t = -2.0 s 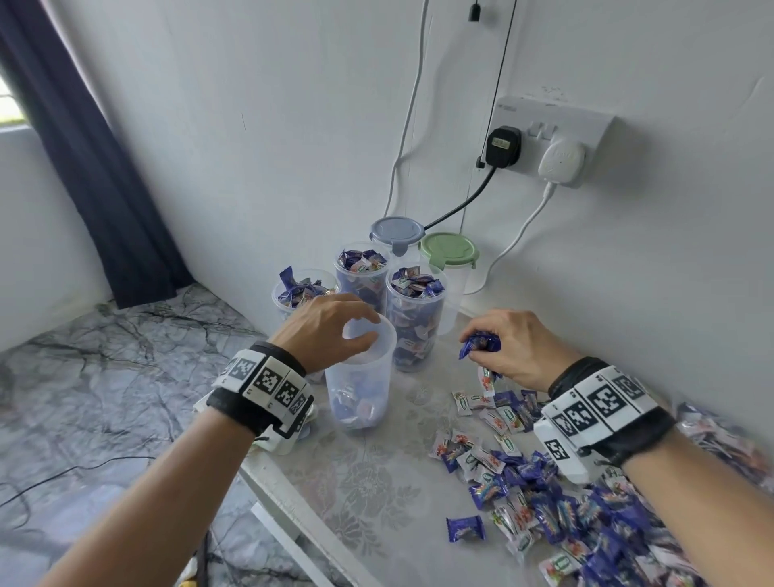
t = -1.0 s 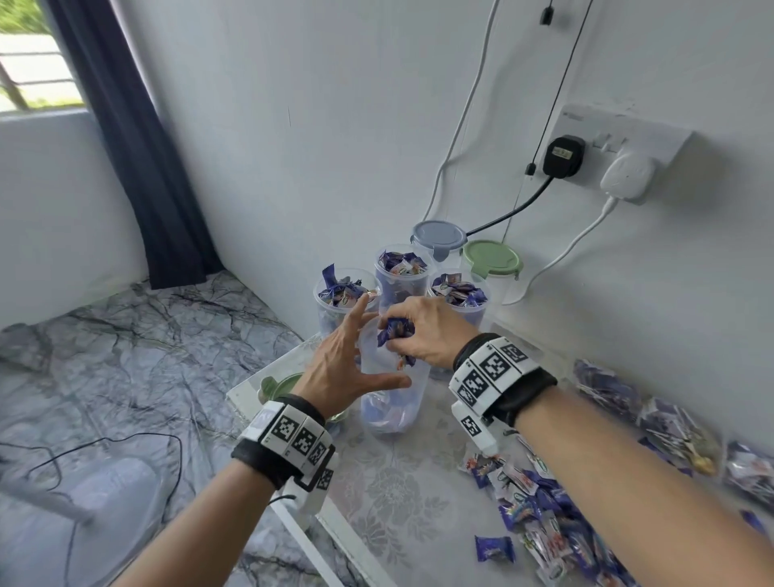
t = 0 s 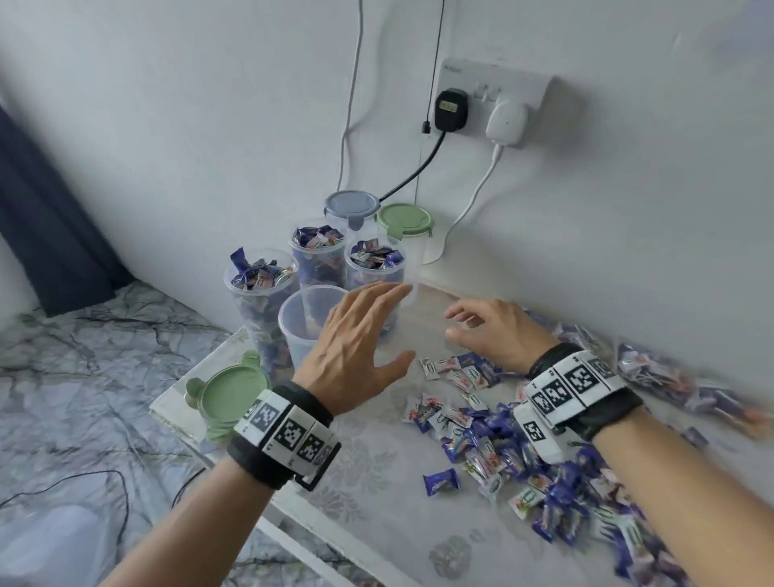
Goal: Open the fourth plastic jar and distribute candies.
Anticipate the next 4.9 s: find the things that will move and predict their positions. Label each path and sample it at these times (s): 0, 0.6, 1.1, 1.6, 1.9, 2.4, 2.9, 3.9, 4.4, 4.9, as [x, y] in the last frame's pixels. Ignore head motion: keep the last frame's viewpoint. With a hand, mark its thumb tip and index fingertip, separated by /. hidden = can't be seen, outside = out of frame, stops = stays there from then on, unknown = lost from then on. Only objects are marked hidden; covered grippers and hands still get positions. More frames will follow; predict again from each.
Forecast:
handful of wrapped candies: hidden hidden hidden [506, 418] [504, 421] [500, 384] [464, 329] [329, 308] hidden hidden
handful of wrapped candies: hidden hidden hidden [603, 451] [616, 443] [636, 416] [575, 343] [420, 289] [390, 273] [317, 287]
left hand: [415, 349]/[406, 287] [478, 484]/[482, 396] [492, 463]/[515, 397] [509, 429]/[525, 410] [506, 424]/[518, 413] [508, 394]/[511, 387] [476, 345]/[479, 332] [339, 321]/[343, 305] [336, 348]/[321, 288] [333, 354]/[275, 268]
right hand: [448, 330]/[446, 319] [596, 509]/[612, 425] [593, 491]/[588, 417] [611, 461]/[591, 426] [625, 454]/[606, 429] [629, 419]/[615, 399] [560, 353]/[548, 332] [409, 298]/[396, 283] [379, 282]/[362, 266] [308, 302]/[294, 291]

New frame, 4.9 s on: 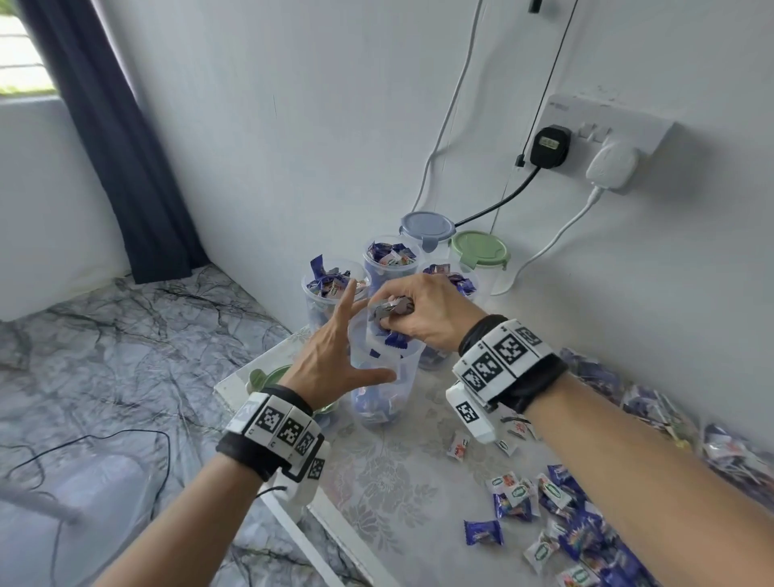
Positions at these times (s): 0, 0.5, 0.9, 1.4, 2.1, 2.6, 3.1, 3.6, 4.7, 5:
handful of wrapped candies: [393, 307] [377, 326] hidden hidden hidden hidden hidden hidden hidden hidden
handful of wrapped candies: hidden hidden hidden hidden hidden [640, 525] [638, 508] [638, 471] [402, 312] hidden
handful of wrapped candies: hidden hidden hidden hidden hidden outside outside outside [519, 342] [492, 337]
left hand: [397, 376]/[355, 281] [396, 376]/[358, 284] [400, 372]/[396, 296] [529, 422]/[541, 357] outside/[667, 503] [640, 567]/[666, 519] [639, 537]/[648, 502] [644, 501]/[649, 470] [412, 335]/[413, 311] [400, 349]/[404, 325]
right hand: [382, 320]/[371, 307] [376, 349]/[360, 318] [401, 326]/[395, 306] [569, 416]/[570, 387] outside outside outside outside [501, 362]/[507, 346] [478, 355]/[479, 338]

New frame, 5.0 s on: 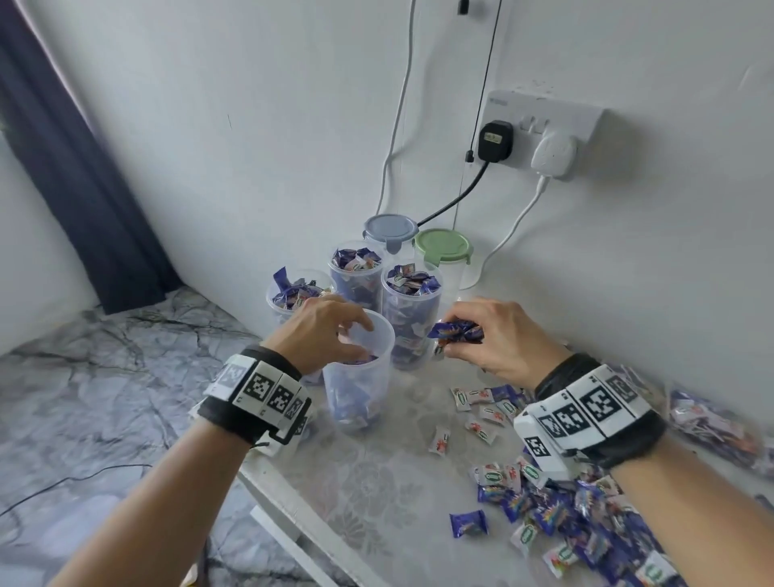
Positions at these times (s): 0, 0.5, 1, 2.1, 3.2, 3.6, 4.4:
handful of wrapped candies: [455, 332] [413, 312] [346, 320] hidden hidden hidden hidden
handful of wrapped candies: hidden hidden hidden hidden [657, 470] [631, 471] [636, 471]
left hand: [369, 353]/[370, 329] [375, 378]/[344, 297] [368, 378]/[317, 289] [402, 378]/[404, 325] [587, 480]/[595, 409] [580, 484]/[601, 431] [583, 447]/[595, 434]
right hand: [443, 351]/[443, 333] [401, 331]/[402, 316] [340, 342]/[335, 324] [435, 348]/[434, 339] [635, 489]/[650, 430] [615, 499]/[626, 443] [639, 487]/[630, 463]

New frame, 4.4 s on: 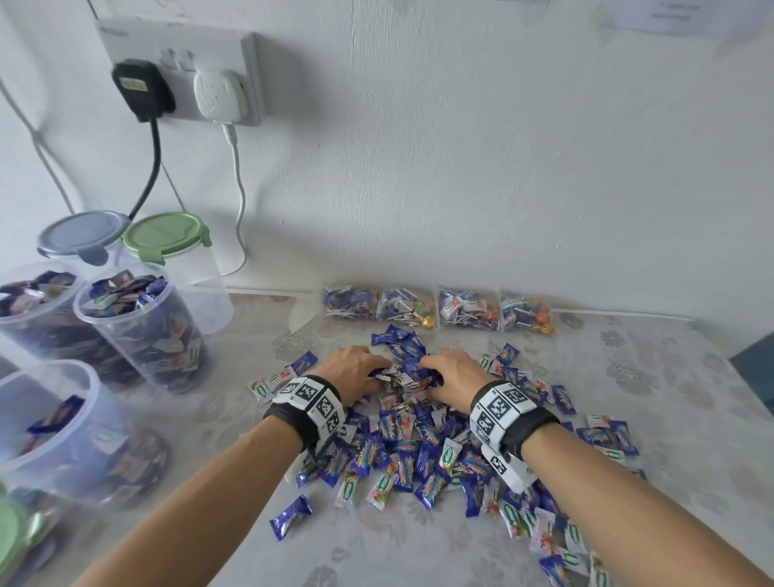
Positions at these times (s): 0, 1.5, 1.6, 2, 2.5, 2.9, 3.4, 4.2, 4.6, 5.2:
handful of wrapped candies: [386, 374] [10, 368] [19, 384] [27, 427] hidden hidden hidden hidden hidden hidden
handful of wrapped candies: [423, 376] [232, 346] [222, 348] [198, 350] [63, 368] [2, 409] [26, 431] hidden hidden hidden
left hand: [381, 378]/[390, 360] [50, 369]/[54, 343] [47, 383]/[55, 362] [41, 411]/[57, 386] [63, 458]/outside [67, 456]/outside [67, 456]/outside [306, 427]/[305, 373] [360, 510]/[384, 412] [386, 454]/[395, 422]
right hand: [427, 389]/[418, 372] [227, 367]/[221, 367] [214, 372]/[210, 370] [189, 374]/[184, 373] [51, 391]/[41, 394] [9, 431]/outside [19, 397]/[12, 407] [381, 386]/[383, 377] [477, 510]/[461, 406] [451, 453]/[434, 407]

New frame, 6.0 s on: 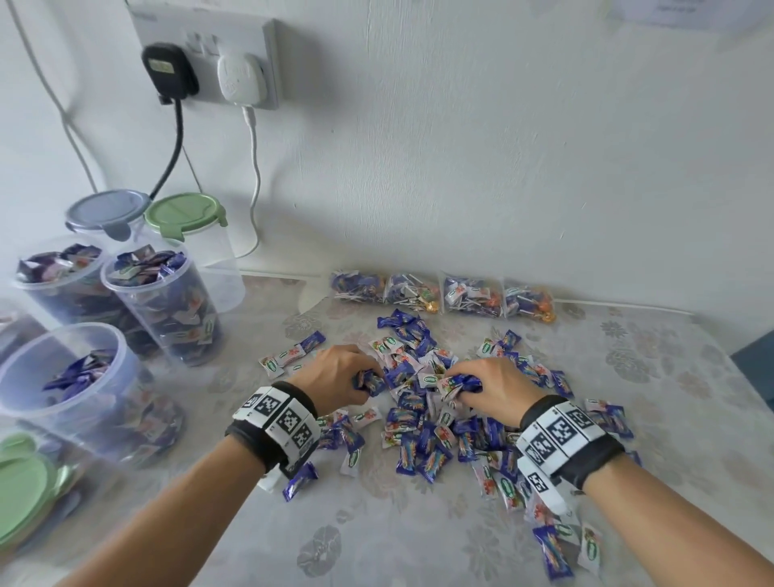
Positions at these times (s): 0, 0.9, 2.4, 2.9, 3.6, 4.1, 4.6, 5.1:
handful of wrapped candies: [369, 381] [145, 333] [57, 383] hidden hidden hidden hidden hidden
handful of wrapped candies: [458, 385] [320, 333] [53, 318] [54, 360] [55, 375] hidden hidden hidden
left hand: [365, 392]/[381, 373] [158, 351]/[166, 316] [83, 413]/outside [79, 412]/outside [87, 409]/outside stops
right hand: [459, 393]/[443, 372] [313, 345]/[293, 330] [52, 339]/[14, 329] [61, 378]/[9, 363] [43, 352]/[12, 344] [64, 396]/[38, 394] [26, 371]/[1, 379] [53, 399]/[44, 392]

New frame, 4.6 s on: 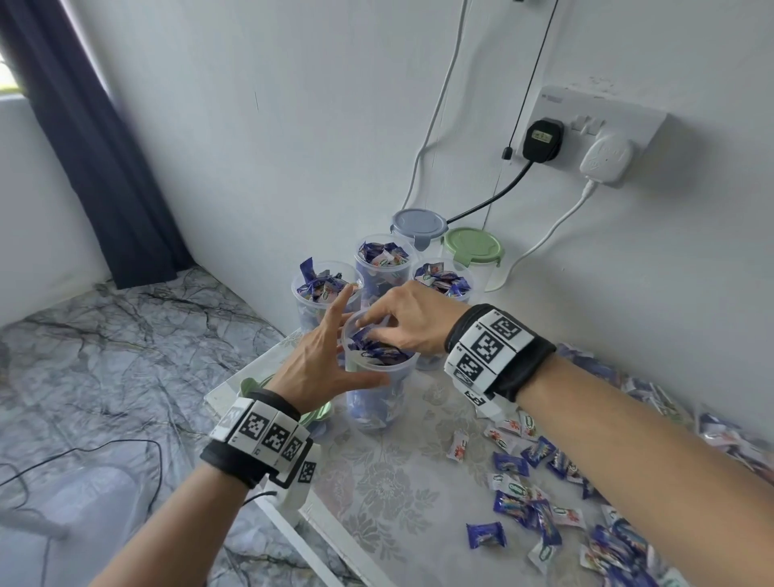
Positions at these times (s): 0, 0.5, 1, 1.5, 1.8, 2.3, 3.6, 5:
handful of wrapped candies: hidden hidden hidden hidden hidden [648, 549] [642, 481] [384, 332]
handful of wrapped candies: hidden hidden hidden hidden hidden outside outside [443, 321]
left hand: [385, 379]/[354, 284] [387, 380]/[355, 284] [468, 389]/[462, 305] [631, 499]/[626, 419] [653, 578]/[677, 487] outside/[682, 539] [654, 506]/[660, 486] [403, 344]/[399, 310]
right hand: [369, 331]/[350, 328] [368, 357]/[359, 347] [480, 328]/[475, 319] [708, 492]/[705, 462] outside/[770, 543] outside outside [443, 332]/[443, 329]

